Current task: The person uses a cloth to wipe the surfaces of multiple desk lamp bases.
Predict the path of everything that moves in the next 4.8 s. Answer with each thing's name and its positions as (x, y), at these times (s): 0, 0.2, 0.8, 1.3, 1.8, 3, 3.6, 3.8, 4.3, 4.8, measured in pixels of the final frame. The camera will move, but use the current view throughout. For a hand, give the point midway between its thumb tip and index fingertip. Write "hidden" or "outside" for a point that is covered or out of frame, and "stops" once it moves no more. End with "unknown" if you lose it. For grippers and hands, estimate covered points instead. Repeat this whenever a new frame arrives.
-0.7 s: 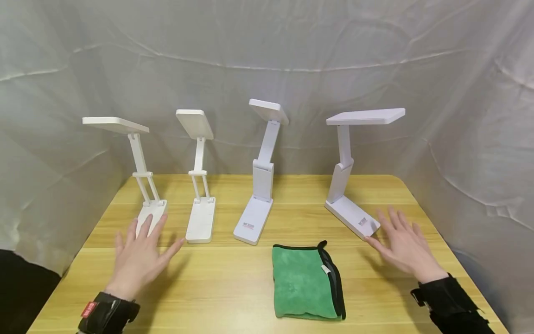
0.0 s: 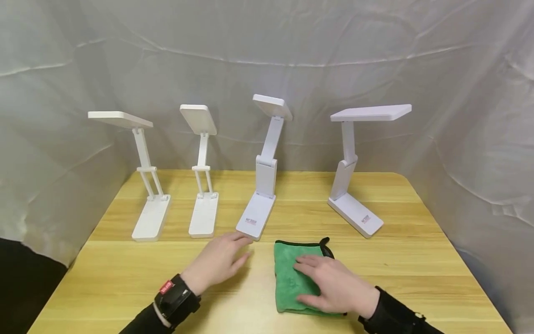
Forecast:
green cloth with black trim: (307, 277) (306, 276) (301, 259) (301, 262) (288, 244) (289, 240) (268, 233) (269, 234) (273, 229) (282, 234)
white folding desk lamp: (146, 169) (146, 169) (146, 169) (146, 169) (146, 169) (146, 169) (146, 169) (148, 169) (146, 180) (153, 214)
left hand: (253, 246) (262, 249) (267, 242) (286, 246) (273, 222) (239, 221) (157, 189) (162, 188) (164, 203) (176, 234)
right hand: (298, 280) (295, 287) (304, 265) (305, 244) (310, 238) (298, 227) (273, 226) (272, 226) (277, 223) (287, 227)

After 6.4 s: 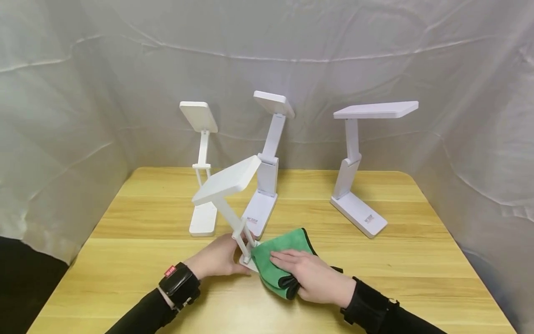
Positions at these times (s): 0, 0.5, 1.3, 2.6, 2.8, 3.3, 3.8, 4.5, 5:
green cloth with black trim: (285, 261) (291, 266) (296, 260) (299, 258) (286, 252) (292, 254) (299, 263) (296, 262) (288, 274)
right hand: (288, 268) (293, 275) (293, 268) (295, 264) (281, 261) (288, 261) (297, 272) (290, 270) (276, 281)

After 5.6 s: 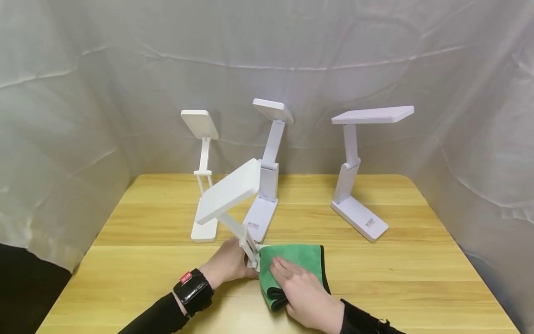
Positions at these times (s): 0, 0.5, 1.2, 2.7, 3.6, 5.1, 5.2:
green cloth with black trim: (292, 274) (292, 272) (296, 271) (292, 261) (308, 265) (311, 258) (311, 253)
right hand: (282, 278) (284, 278) (287, 276) (289, 270) (306, 274) (303, 261) (303, 254)

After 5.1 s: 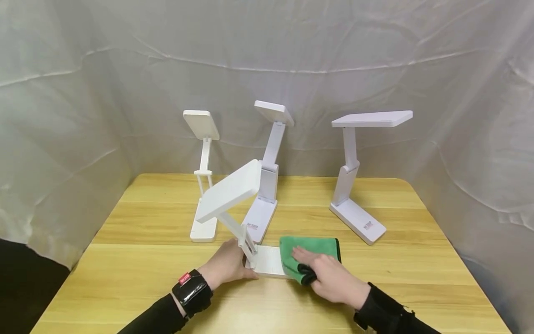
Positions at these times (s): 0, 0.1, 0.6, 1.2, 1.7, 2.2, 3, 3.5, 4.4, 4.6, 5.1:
green cloth with black trim: (310, 259) (309, 254) (315, 282) (312, 281) (314, 284) (308, 266) (280, 270) (286, 283) (280, 284) (279, 290) (274, 282)
white folding desk lamp: (242, 237) (242, 236) (242, 238) (242, 237) (242, 238) (239, 231) (235, 227) stops
left hand: (259, 260) (259, 259) (258, 260) (258, 261) (258, 261) (254, 260) (246, 255) stops
right hand: (301, 262) (302, 255) (302, 266) (303, 264) (303, 269) (298, 263) (267, 266) (274, 279) (259, 291) (261, 295) (258, 273)

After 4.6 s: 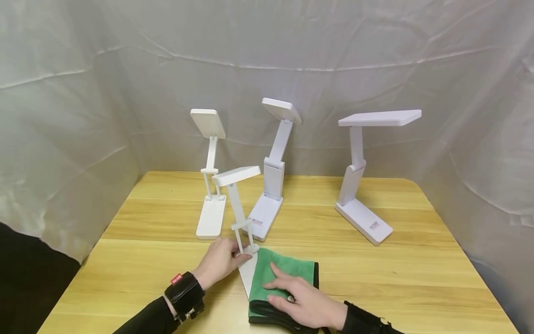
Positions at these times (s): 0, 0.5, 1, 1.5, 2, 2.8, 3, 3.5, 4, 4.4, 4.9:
green cloth with black trim: (284, 288) (279, 280) (283, 288) (288, 285) (296, 289) (294, 286) (297, 282) (290, 286) (297, 271) stops
white folding desk lamp: (241, 225) (241, 224) (241, 224) (241, 224) (241, 224) (240, 224) (240, 224) (241, 224) (239, 229) (239, 230) (242, 237)
left hand: (250, 254) (250, 256) (249, 256) (250, 255) (250, 254) (249, 256) (249, 256) (250, 258) (255, 257) (257, 263) (262, 263)
right hand: (266, 293) (263, 271) (267, 274) (271, 276) (281, 288) (279, 285) (284, 286) (264, 289) (286, 289) (289, 280) (287, 277)

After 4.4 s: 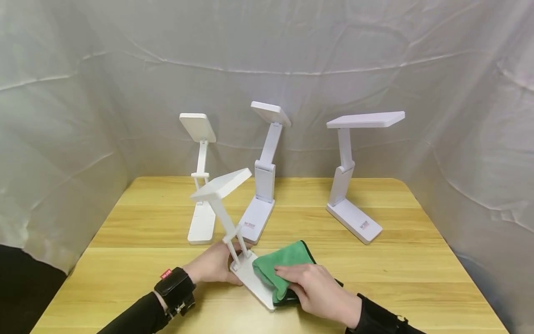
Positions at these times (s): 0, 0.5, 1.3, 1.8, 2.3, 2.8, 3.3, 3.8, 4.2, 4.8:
green cloth with black trim: (288, 272) (291, 274) (291, 271) (291, 273) (291, 271) (300, 270) (282, 268) (299, 268) (284, 267) (307, 267)
white folding desk lamp: (231, 234) (234, 241) stops
right hand: (282, 282) (280, 279) (274, 273) (280, 281) (274, 267) (282, 267) (265, 268) (282, 272) (274, 278) (295, 266)

